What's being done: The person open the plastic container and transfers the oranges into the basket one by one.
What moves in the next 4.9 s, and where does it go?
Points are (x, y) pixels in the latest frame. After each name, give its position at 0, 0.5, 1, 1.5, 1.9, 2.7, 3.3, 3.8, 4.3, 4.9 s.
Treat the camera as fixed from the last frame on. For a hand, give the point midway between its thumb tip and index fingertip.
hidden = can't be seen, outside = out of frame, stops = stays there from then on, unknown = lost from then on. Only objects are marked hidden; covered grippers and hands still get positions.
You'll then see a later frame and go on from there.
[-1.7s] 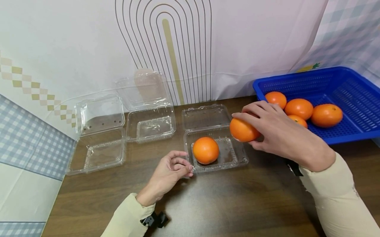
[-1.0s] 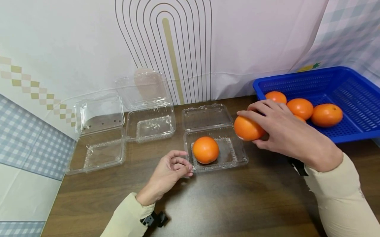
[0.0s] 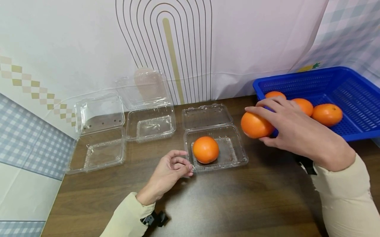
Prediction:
orange: (256, 124) (261, 122) (266, 120) (270, 119) (274, 117) (284, 114) (290, 112) (293, 113) (295, 116) (299, 120)
right hand: (254, 126) (258, 124) (263, 122) (268, 119) (271, 119) (281, 115) (286, 114) (290, 112) (291, 115) (295, 118)

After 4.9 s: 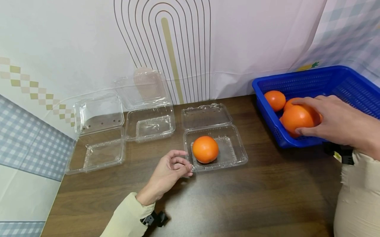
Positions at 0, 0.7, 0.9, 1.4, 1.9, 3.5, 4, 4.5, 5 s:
orange: (299, 120) (298, 124) (299, 125) (296, 126) (292, 127) stops
right hand: (295, 118) (297, 123) (297, 121) (296, 121) (296, 122) (274, 117) (265, 119) (256, 121) (249, 124)

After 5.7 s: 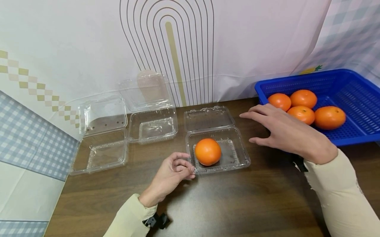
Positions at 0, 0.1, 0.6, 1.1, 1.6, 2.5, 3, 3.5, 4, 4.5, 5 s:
right hand: (246, 129) (247, 129) (243, 131) (240, 133) (237, 135) (231, 138) (229, 140) (225, 143) (221, 147) (218, 149) (215, 152)

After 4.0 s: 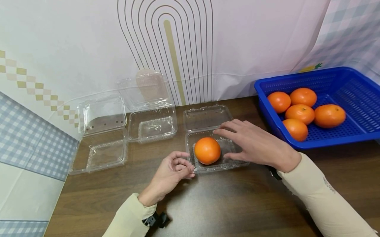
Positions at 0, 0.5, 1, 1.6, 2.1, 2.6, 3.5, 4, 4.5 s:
right hand: (220, 146) (217, 148) (214, 151) (209, 154) (207, 153) (204, 156) (206, 156) stops

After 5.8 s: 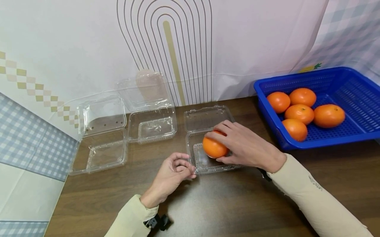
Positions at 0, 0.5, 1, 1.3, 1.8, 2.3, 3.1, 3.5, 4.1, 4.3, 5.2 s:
orange: (216, 145) (218, 142) (220, 141) (221, 140) (221, 140) (222, 138) (226, 135) (227, 135) (229, 134) (229, 134) (234, 131)
right hand: (213, 149) (215, 147) (216, 145) (217, 145) (217, 144) (218, 143) (222, 140) (223, 139) (224, 138) (226, 139) (230, 136)

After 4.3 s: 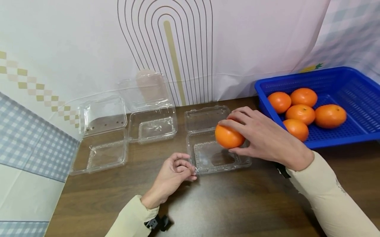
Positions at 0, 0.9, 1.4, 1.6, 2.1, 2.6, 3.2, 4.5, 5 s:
orange: (230, 134) (234, 131) (237, 129) (238, 130) (240, 129) (242, 128) (246, 127) (256, 122) (261, 119)
right hand: (226, 139) (230, 136) (233, 133) (234, 133) (235, 133) (238, 131) (242, 130) (253, 125) (257, 122)

